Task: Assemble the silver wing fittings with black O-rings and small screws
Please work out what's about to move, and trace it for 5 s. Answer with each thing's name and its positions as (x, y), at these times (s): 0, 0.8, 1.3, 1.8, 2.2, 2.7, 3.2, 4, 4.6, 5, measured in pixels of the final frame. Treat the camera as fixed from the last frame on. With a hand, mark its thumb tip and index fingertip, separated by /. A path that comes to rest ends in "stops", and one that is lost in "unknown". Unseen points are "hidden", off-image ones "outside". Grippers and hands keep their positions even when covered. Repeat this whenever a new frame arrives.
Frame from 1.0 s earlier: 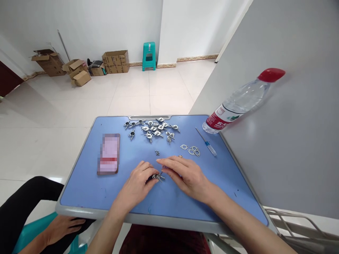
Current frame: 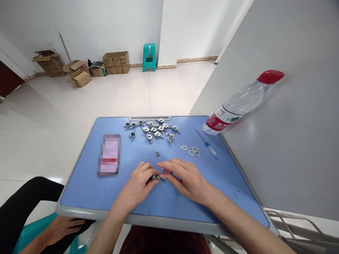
silver wing fitting with cover plate: (156, 177) (157, 177) (157, 175) (161, 178) stops
small thin screwdriver: hidden (165, 171) (175, 169) (160, 164) hidden hidden hidden hidden (175, 181) (173, 180)
small silver screw: hidden hidden hidden hidden hidden hidden (160, 154) (173, 174) (170, 177) (167, 180)
left hand: (157, 179)/(160, 179) (157, 178)/(161, 179) (156, 180)/(155, 170) (150, 191)/(158, 194) (145, 170)/(148, 169) (146, 171)/(151, 168) (147, 171)/(152, 168) (162, 178)/(169, 174) (163, 179)/(167, 179) (164, 179)/(167, 180)
right hand: (164, 173)/(156, 166) (169, 169)/(165, 168) (174, 158)/(172, 159) (168, 157)/(165, 158) (174, 150)/(170, 152) (162, 153)/(159, 153) (165, 154)/(162, 155) (178, 172)/(176, 176) (180, 179)/(179, 185) (175, 178)/(174, 184)

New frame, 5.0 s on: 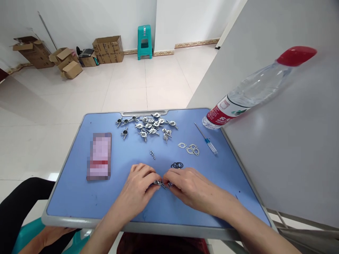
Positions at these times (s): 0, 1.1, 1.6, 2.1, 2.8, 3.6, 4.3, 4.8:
small thin screwdriver: (169, 184) (171, 193) (169, 194) (174, 193) (169, 189) (166, 179) (168, 176) hidden
right hand: (171, 181)/(169, 188) (172, 185)/(161, 188) (170, 184)/(160, 187) (172, 185)/(162, 186) (172, 188)/(164, 185) (175, 168)/(170, 177) (166, 179)/(157, 177) (165, 183)/(152, 177)

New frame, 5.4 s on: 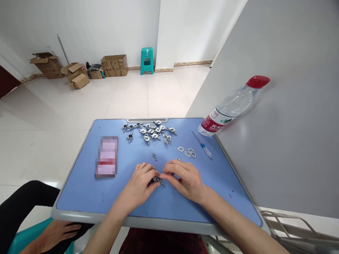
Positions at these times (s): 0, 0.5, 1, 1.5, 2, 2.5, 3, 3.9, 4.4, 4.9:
small thin screwdriver: hidden (161, 180) (166, 170) (169, 170) (172, 170) (176, 171) (170, 169) (168, 171) (167, 172) (165, 175)
left hand: (159, 182)/(160, 181) (157, 183)/(160, 182) (158, 177)/(160, 177) stops
right hand: (163, 173)/(162, 175) (168, 174)/(157, 171) (167, 162)/(162, 159) (170, 169)/(161, 167) (166, 171)/(157, 168) (166, 169)/(161, 164) (166, 170)/(164, 170) (167, 174)/(157, 167) (167, 169)/(161, 165) (170, 172)/(160, 170)

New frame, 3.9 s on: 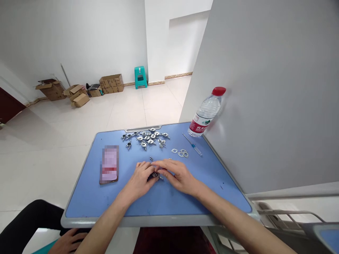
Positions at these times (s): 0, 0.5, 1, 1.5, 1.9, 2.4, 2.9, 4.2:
right hand: (161, 170)/(151, 166) (161, 167)/(155, 164) (162, 168)/(154, 167) (163, 164)/(157, 163) (162, 166)/(159, 167) (162, 165)/(160, 164) (160, 171)/(156, 172) (155, 171)/(148, 169)

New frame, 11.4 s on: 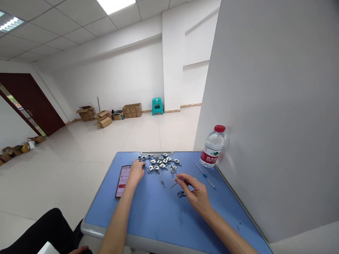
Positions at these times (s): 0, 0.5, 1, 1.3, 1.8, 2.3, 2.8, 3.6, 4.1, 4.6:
small thin screwdriver: (175, 185) (175, 184) (175, 186) (175, 187) (175, 188) (174, 186) (176, 186) (175, 188) (176, 186) (193, 190)
silver wing fitting with black center: (143, 167) (150, 184) (150, 184) (150, 184) (150, 184) (150, 184) (150, 184) (150, 185) (150, 172) (151, 175)
silver wing fitting with black center: (140, 158) (140, 158) (142, 166) (143, 171) (145, 181) stops
silver wing fitting with black center: (144, 158) (144, 158) (145, 166) (146, 171) (147, 180) (148, 175) stops
silver wing fitting with black center: (149, 157) (149, 157) (149, 157) (149, 157) (149, 157) (149, 157) (149, 154) hidden hidden (147, 172)
right hand: (178, 180)/(177, 178) (179, 180)/(177, 178) (179, 181)/(176, 179) (178, 182)/(175, 180) (178, 182)/(175, 181) (179, 182)/(175, 180) (179, 181)/(175, 180) (179, 183)/(176, 181) (180, 181)/(178, 179) (190, 174)/(186, 170)

